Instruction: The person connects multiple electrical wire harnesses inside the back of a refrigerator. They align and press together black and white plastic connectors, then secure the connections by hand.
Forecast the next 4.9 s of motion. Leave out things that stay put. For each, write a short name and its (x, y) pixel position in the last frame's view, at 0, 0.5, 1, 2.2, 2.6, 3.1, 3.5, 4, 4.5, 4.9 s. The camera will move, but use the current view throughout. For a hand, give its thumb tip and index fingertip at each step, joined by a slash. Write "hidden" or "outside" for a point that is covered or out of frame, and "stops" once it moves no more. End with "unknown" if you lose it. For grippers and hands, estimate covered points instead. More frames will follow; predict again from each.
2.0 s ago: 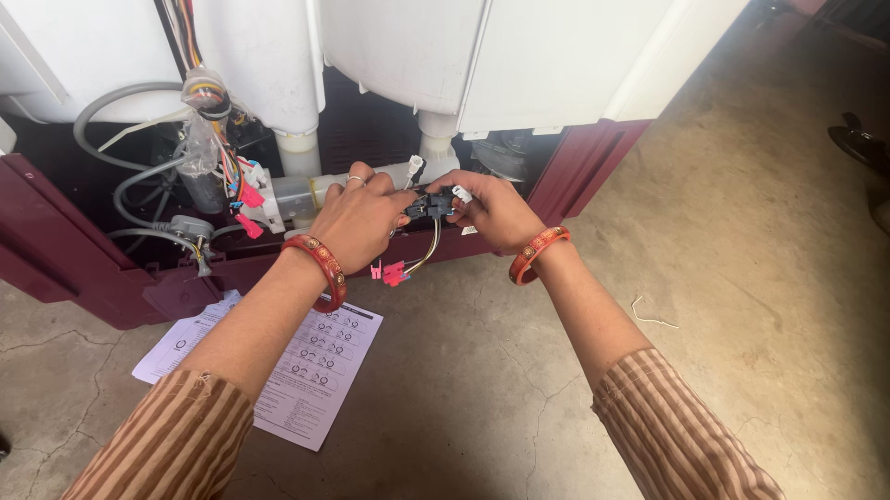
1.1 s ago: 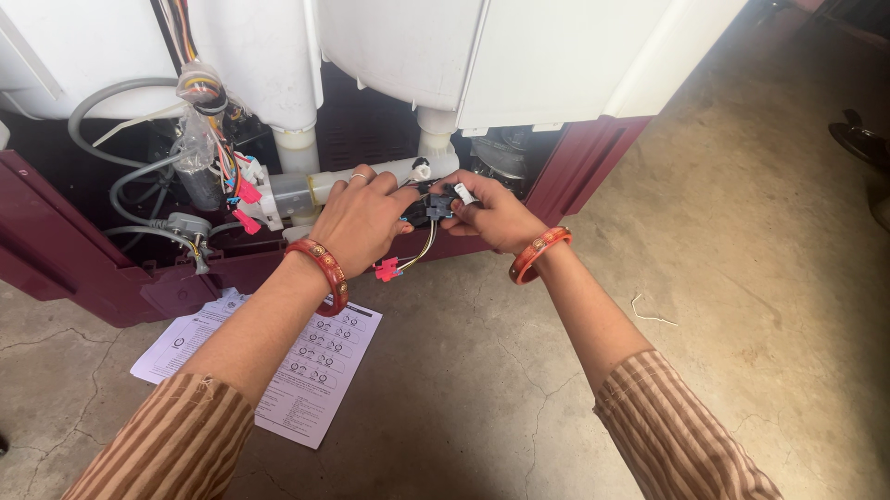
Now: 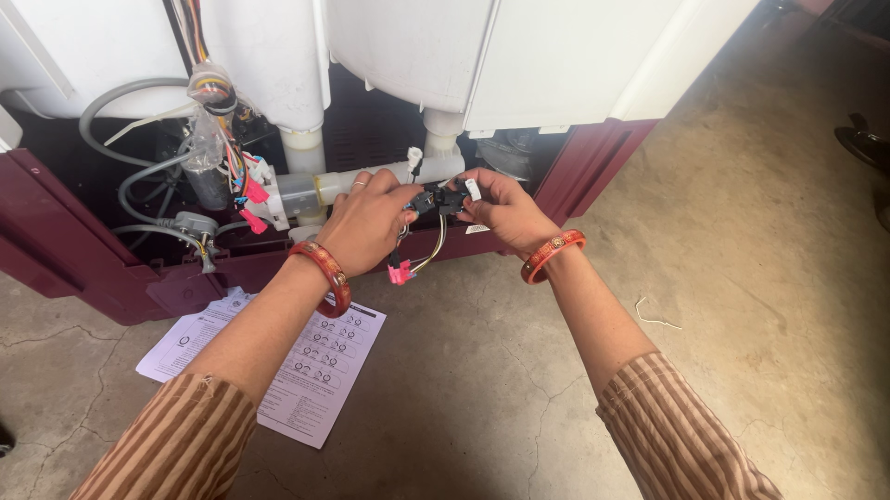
wire harness with black connectors: (437, 203) (432, 198) (432, 196) (422, 190) (425, 197) (425, 199) stops
left hand: (409, 218)/(419, 195) (404, 188)/(403, 178) (439, 206)/(414, 197) (418, 204)/(408, 183) (403, 197)/(412, 177) (400, 198)/(407, 180) (407, 198)/(409, 190) (407, 200)/(407, 193) (409, 207)/(415, 196) (401, 198)/(406, 205)
right hand: (464, 203)/(448, 188) (458, 185)/(467, 161) (466, 191)/(472, 167) (441, 202)/(440, 176) (447, 203)/(428, 178) (450, 203)/(429, 181) (451, 200)/(431, 178) (454, 201)/(435, 181) (452, 208)/(431, 188) (451, 210)/(432, 191)

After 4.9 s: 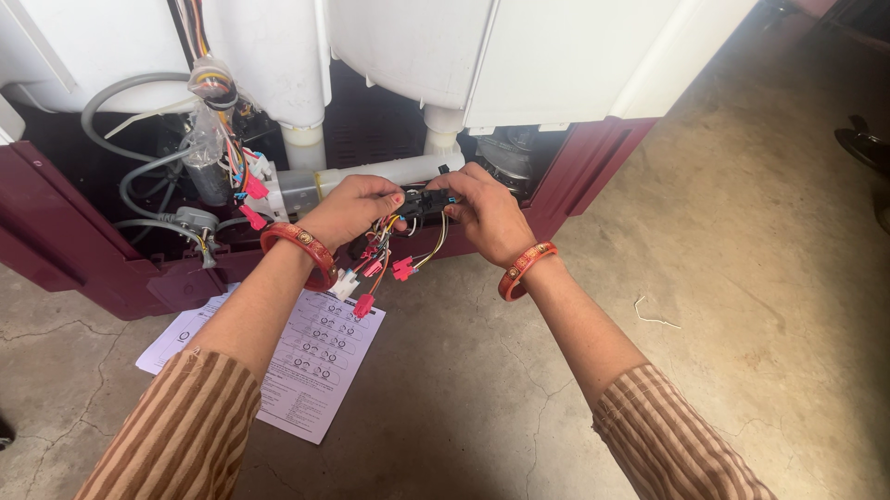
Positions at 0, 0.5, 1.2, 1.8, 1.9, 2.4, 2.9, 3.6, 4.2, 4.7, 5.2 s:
wire harness with black connectors: (424, 204) (426, 205) (429, 191) (426, 190) (432, 194) (443, 190) (433, 197) (440, 200) (449, 192) (450, 191) (441, 189)
left hand: (402, 197)/(407, 204) (411, 197)/(408, 198) (423, 204)/(418, 178) (418, 171)/(417, 164) (425, 193)/(420, 175) (437, 195)/(429, 173) (428, 226)/(418, 201) (429, 227)/(421, 215) (433, 210)/(429, 187) (433, 207)/(427, 186) (427, 204)/(409, 188)
right hand: (452, 210)/(433, 190) (452, 209)/(431, 189) (455, 193)/(438, 176) (460, 187)/(456, 171) (459, 185)/(453, 172) (451, 195)/(460, 175) (450, 203)/(445, 177) (461, 208)/(443, 183) (465, 205)/(455, 182) (469, 203)/(460, 179) (460, 201)/(461, 172)

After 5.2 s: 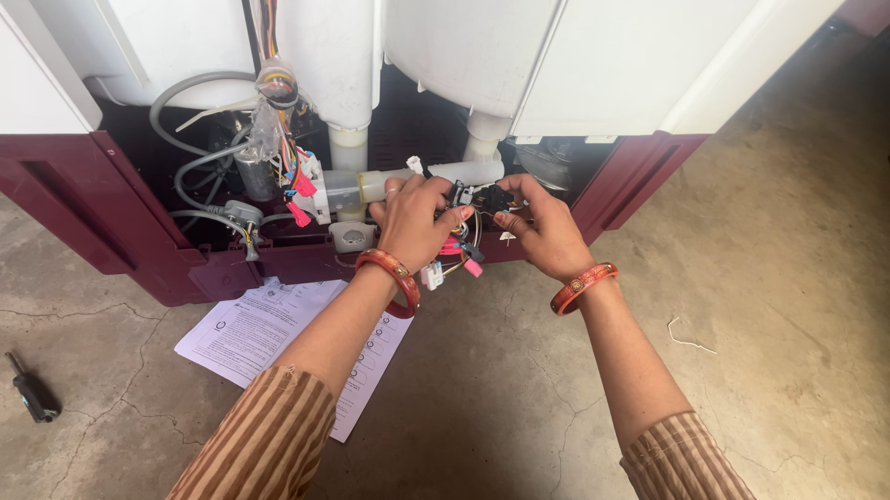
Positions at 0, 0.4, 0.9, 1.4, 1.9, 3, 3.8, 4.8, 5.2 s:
left hand: (462, 217)/(445, 200) (472, 207)/(460, 184) (465, 217)/(464, 202) (466, 222)/(477, 195) (457, 222)/(471, 201) (459, 222)/(467, 208) (472, 218)/(479, 188) (470, 220)/(477, 195) (469, 227)/(466, 204)
right hand: (497, 216)/(501, 187) (502, 208)/(495, 178) (518, 207)/(508, 195) (513, 205)/(499, 199) (504, 218)/(494, 203) (499, 231)/(499, 214) (513, 205)/(501, 201) (504, 210)/(493, 206) (502, 217)/(496, 204)

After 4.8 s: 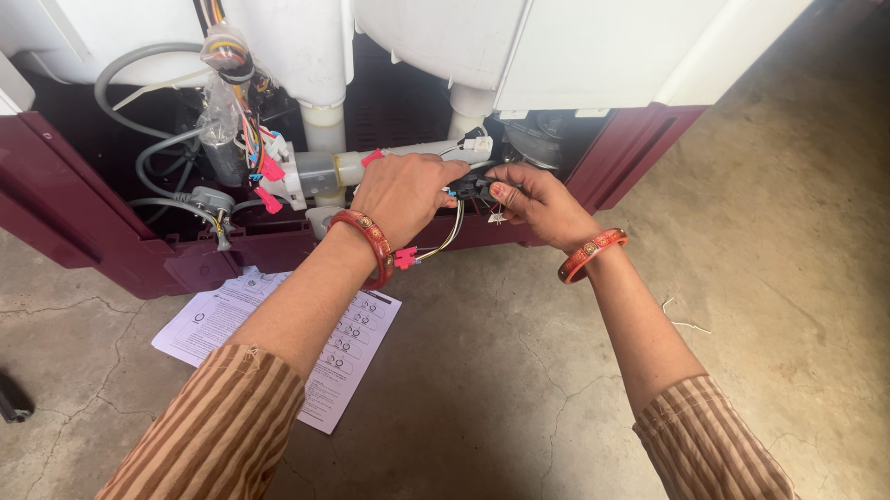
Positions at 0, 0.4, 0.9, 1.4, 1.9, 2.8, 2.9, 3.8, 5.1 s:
left hand: (455, 200)/(462, 172) (454, 206)/(451, 183) (452, 208)/(453, 183) (448, 202)/(449, 187) (452, 204)/(443, 186) (442, 196)/(461, 165) (443, 196)/(460, 165) (446, 200)/(452, 176) (441, 175)/(428, 167)

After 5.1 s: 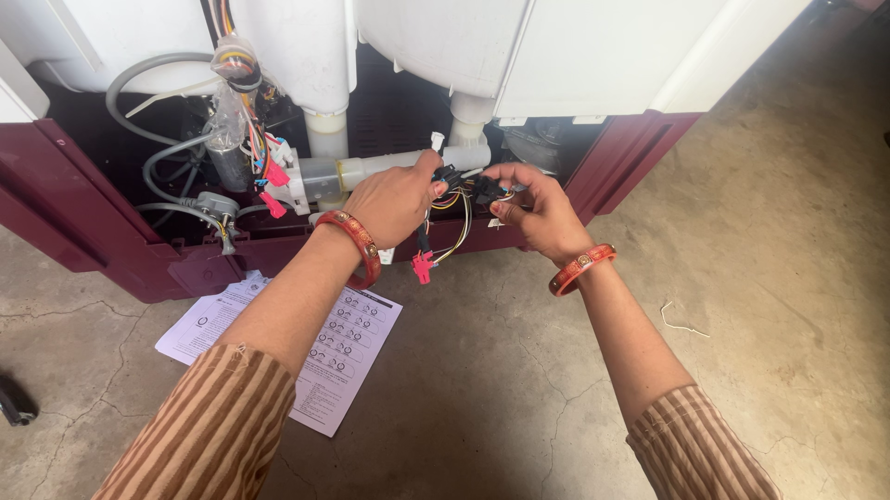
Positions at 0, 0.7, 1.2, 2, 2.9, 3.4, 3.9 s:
wire harness with black connectors: (466, 187) (474, 194) (474, 190) (470, 188) (447, 182) (449, 185) (460, 193)
left hand: (441, 182)/(428, 174) (454, 181)/(454, 182) (459, 184)/(450, 176) (453, 191)/(455, 168) (419, 179)/(419, 162) (441, 186)/(430, 164) (443, 216)/(448, 186)
right hand: (488, 206)/(482, 178) (483, 211)/(481, 182) (484, 212)/(480, 183) (476, 215)/(484, 187) (479, 181)/(485, 161) (481, 194)/(476, 172) (481, 198)/(467, 174)

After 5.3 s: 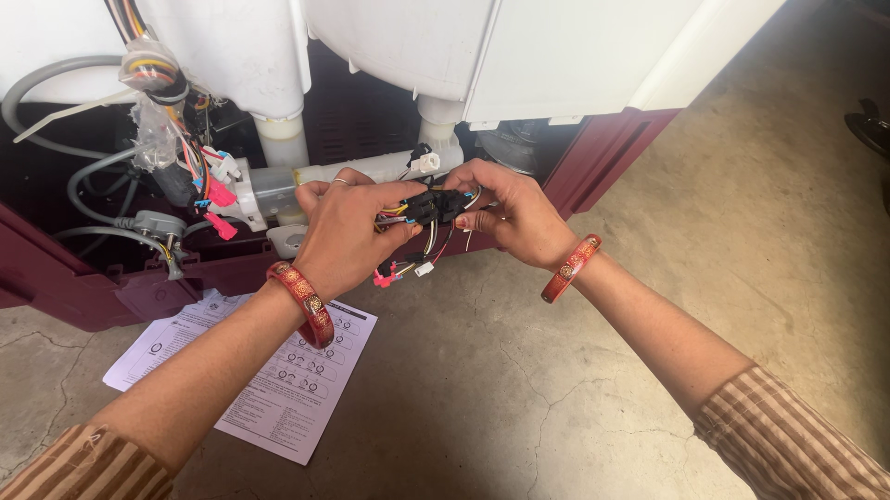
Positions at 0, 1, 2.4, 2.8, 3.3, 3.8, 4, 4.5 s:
right hand: (454, 222)/(447, 193) (454, 219)/(440, 189) (456, 214)/(432, 191) (452, 203)/(431, 192) (454, 193)/(438, 190) (456, 197)/(438, 192) (460, 199)/(442, 188) (458, 210)/(453, 187)

